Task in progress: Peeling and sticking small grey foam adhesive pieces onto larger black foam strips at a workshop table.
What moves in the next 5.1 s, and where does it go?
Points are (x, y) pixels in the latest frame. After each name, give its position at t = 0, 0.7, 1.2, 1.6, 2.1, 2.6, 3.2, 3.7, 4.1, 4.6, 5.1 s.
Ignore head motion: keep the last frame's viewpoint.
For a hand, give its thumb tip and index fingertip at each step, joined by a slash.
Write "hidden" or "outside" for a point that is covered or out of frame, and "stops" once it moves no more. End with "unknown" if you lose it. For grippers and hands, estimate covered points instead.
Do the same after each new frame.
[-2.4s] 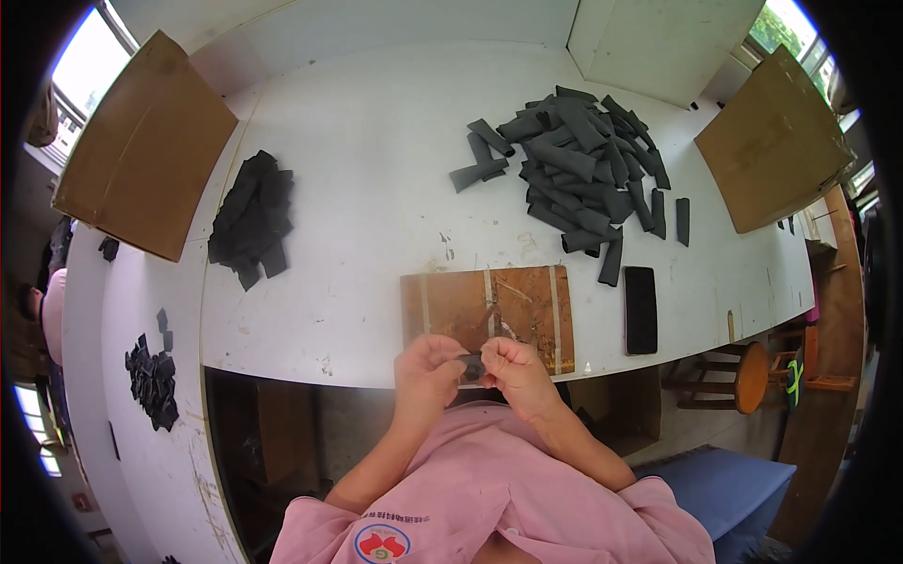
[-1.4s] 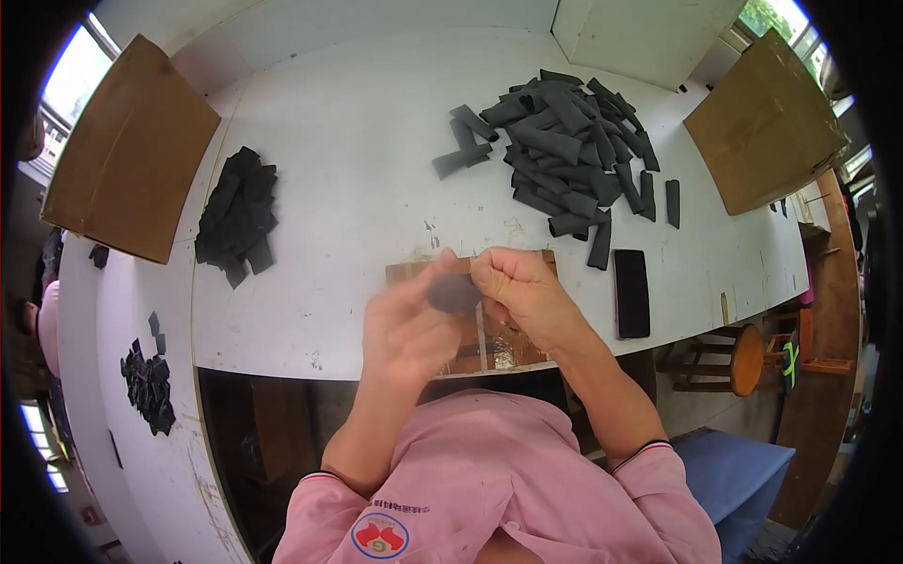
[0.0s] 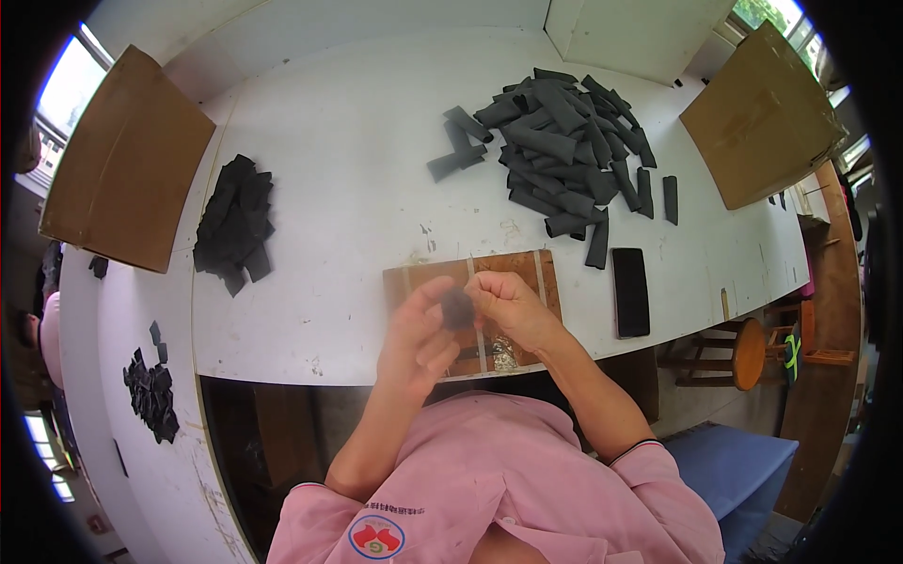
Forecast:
dark grey fabric sleeve: (456, 309) (460, 316) (447, 303) (470, 298) (447, 308) (513, 286) (509, 165) (500, 78) stops
dark grey fabric sleeve: hidden hidden hidden hidden hidden hidden hidden hidden hidden (363, 240) (418, 245)
large pile of flat black fabric pieces: (234, 223) (234, 223) (234, 223) (234, 223) (234, 223) (234, 223) (227, 220) (250, 214) (293, 244) stops
left hand: (433, 312)/(444, 284) (456, 312)/(457, 300) (487, 313)/(483, 296) (493, 305)/(488, 299) (402, 296)/(420, 290) (439, 294)/(443, 281) (261, 232)/(249, 227) (261, 240)/(259, 229) (315, 287)/(310, 271) (335, 288)/(333, 284) (406, 280)/(382, 265)
right hand: (467, 289)/(469, 307) (471, 314)/(483, 301) (460, 320)/(471, 303) (467, 321)/(469, 313) (456, 323)/(480, 318) (473, 317)/(482, 310) (507, 273)/(515, 273) (510, 272)/(516, 274) (507, 269)/(514, 271) (504, 266)/(512, 269) (501, 264)/(509, 267)

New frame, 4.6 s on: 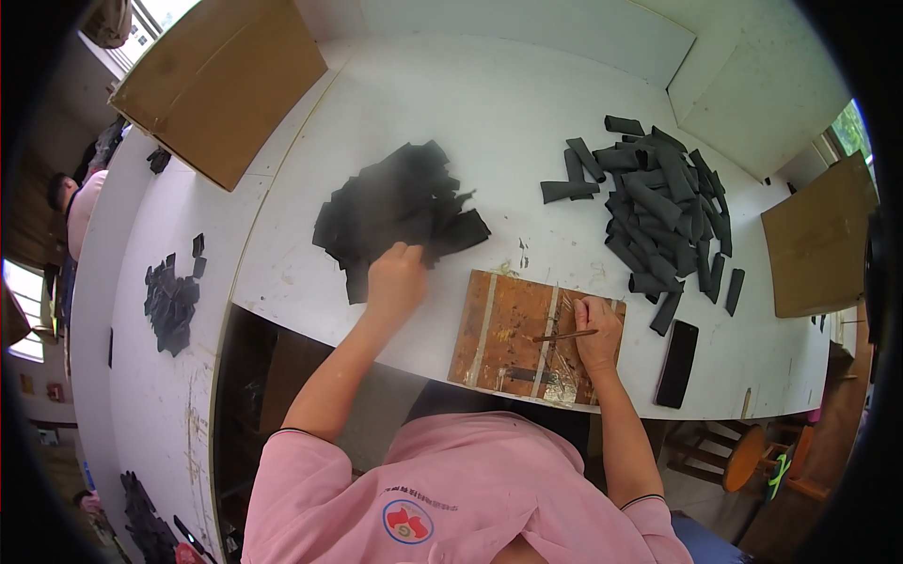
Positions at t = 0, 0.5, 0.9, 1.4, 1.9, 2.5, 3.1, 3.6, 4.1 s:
dark grey fabric sleeve: (463, 233) (515, 256) (523, 247) (506, 371) (532, 402) (539, 396) (542, 399) (541, 398) (529, 389)
left hand: (418, 268)/(417, 264) (493, 285)/(473, 263) (493, 233)/(483, 233) (483, 402)/(481, 383) (498, 407)/(499, 398) (523, 394)/(523, 396) (522, 399)/(522, 394) (517, 407)/(518, 396) (509, 388)/(509, 386)
right hand: (579, 302)/(585, 307) (577, 300)/(583, 305) (578, 302)/(583, 307) (537, 397)/(520, 395) (533, 400)/(545, 393) (550, 408)/(558, 395) (545, 409)/(552, 394) (546, 406)/(555, 390) (521, 428)/(542, 386)

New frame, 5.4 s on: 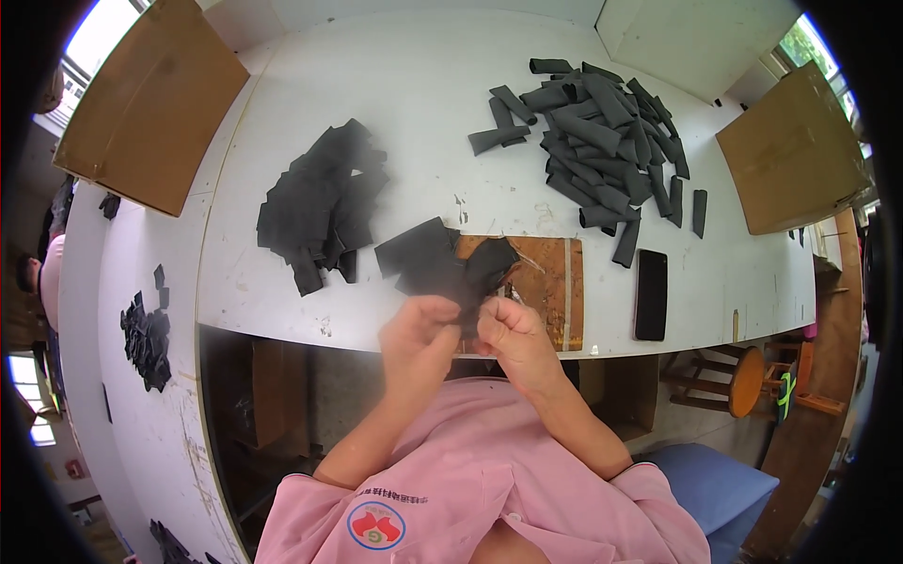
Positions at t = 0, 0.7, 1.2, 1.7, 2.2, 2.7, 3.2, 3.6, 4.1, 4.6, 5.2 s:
dark grey fabric sleeve: (468, 321) (501, 337) (492, 273) (487, 279) (456, 265) (499, 288) (500, 283) (470, 274) (475, 273) (611, 125) (611, 125)
dark grey fabric sleeve: (409, 245) (409, 245) (409, 245) (409, 245) (409, 245) (409, 245) (409, 245) (409, 245) (409, 245) (406, 224) (497, 326)
left hand: (448, 326)/(447, 307) (491, 323)/(488, 314) (463, 254)/(484, 238) (464, 280)/(475, 254) (447, 281)/(449, 278) (519, 293)/(515, 289) (514, 281)/(516, 266) (428, 247)/(437, 256) (431, 248)/(436, 253) (386, 251)/(382, 251) (466, 312)/(464, 305)
right hand: (477, 323)/(480, 336) (514, 319)/(523, 323) (513, 254)/(518, 279) (502, 268)/(501, 284) (496, 289)/(514, 281) (496, 299)/(509, 297) (492, 295)/(511, 288) (489, 293)/(508, 288) (490, 292)/(514, 298) (509, 310)/(506, 315) (498, 324)/(505, 311)

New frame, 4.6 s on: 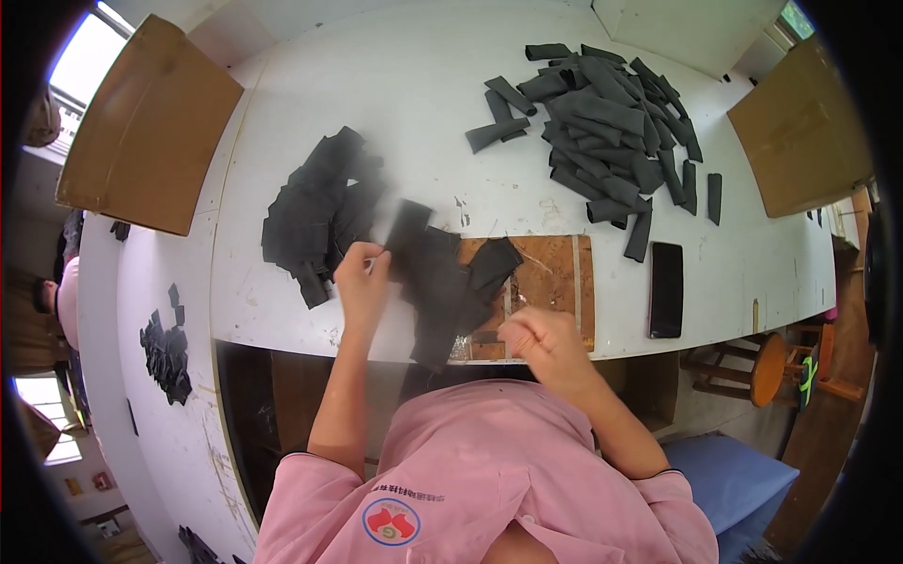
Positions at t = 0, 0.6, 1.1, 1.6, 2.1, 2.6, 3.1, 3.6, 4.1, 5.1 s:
dark grey fabric sleeve: (405, 230) (498, 336) (498, 328) (482, 331) (473, 335) (505, 347) (492, 335) (491, 292) stops
left hand: (386, 259)/(382, 259) (465, 322)/(462, 315) (478, 329)/(477, 326) (472, 328)/(470, 325) (461, 330)/(459, 310) (488, 366)/(497, 335) (472, 337)/(464, 292) (458, 284)/(492, 244) (461, 280)/(482, 254) (486, 307)/(488, 292)
right hand: (509, 318)/(508, 322) (499, 332)/(504, 320) (513, 329)/(513, 317) (497, 330)/(495, 319) (490, 331)/(487, 342) (522, 333)/(512, 338) (508, 327)/(516, 333) (512, 262)/(519, 288) (505, 265)/(508, 292) (498, 304)/(519, 299)

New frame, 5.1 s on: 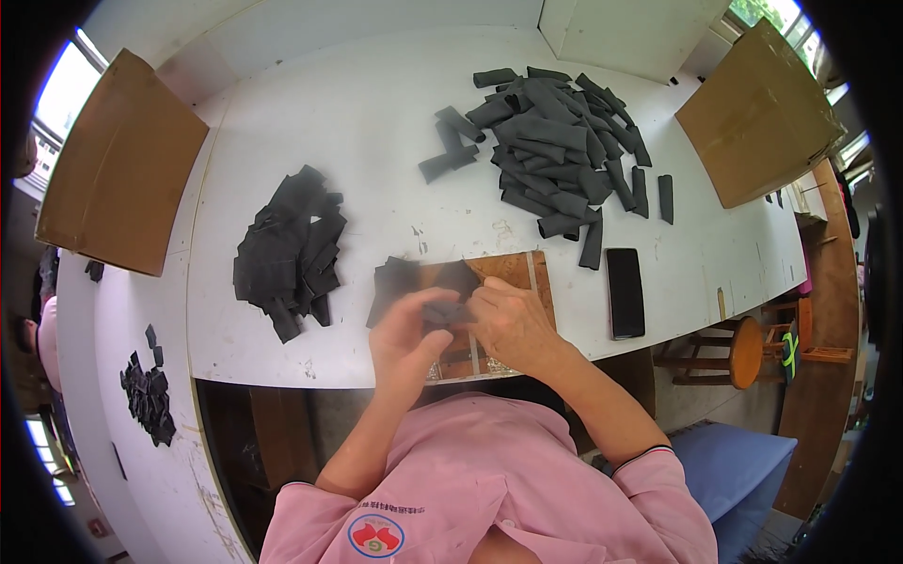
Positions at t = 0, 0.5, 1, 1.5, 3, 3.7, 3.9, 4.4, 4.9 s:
dark grey fabric sleeve: (446, 313) (466, 306) (465, 313) (435, 317) (533, 113) stops
dark grey fabric sleeve: hidden hidden hidden hidden (440, 376) (460, 410) (458, 409) (453, 365) (464, 355)
left hand: (444, 327)/(445, 313) (477, 316)/(473, 307) (477, 317)/(474, 308) (402, 308)/(414, 303) (426, 376)/(439, 375) (417, 389)/(435, 390) (434, 404)/(435, 391) (446, 373)/(442, 363) (453, 376)/(453, 352)
right hand: (458, 324)/(476, 317) (453, 322)/(466, 317) (455, 325)/(463, 320) (450, 329)/(470, 320) (462, 406)/(464, 381) (477, 409)/(478, 400) (474, 407)/(475, 400) (456, 378)/(462, 358) (475, 372)/(471, 369)

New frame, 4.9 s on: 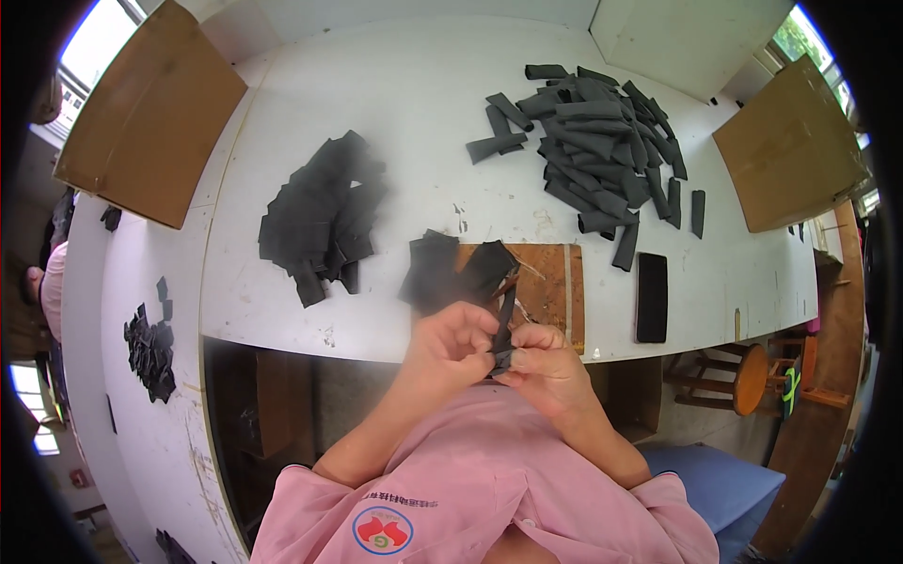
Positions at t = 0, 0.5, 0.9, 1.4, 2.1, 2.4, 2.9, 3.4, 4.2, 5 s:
dark grey fabric sleeve: (504, 336) (511, 340) (501, 327) (506, 358) (481, 267) (506, 291) (502, 312) (506, 292) (491, 278) (506, 293)
left hand: (489, 356)/(494, 331) (501, 356)/(508, 326) (482, 327)/(485, 320) (490, 353)/(487, 314) (452, 245)/(473, 226) (491, 284)/(486, 243) (486, 298)/(498, 267) (484, 291)/(496, 270) (502, 290)/(510, 270) (520, 296)/(526, 289)
right hand: (512, 354)/(508, 351) (516, 333)/(515, 336) (513, 328)/(522, 326) (515, 330)/(520, 338) (501, 251)/(501, 274) (509, 257)/(509, 281) (503, 273)/(505, 291) (517, 278)/(526, 277) (490, 294)/(503, 286) (496, 301)/(493, 283)

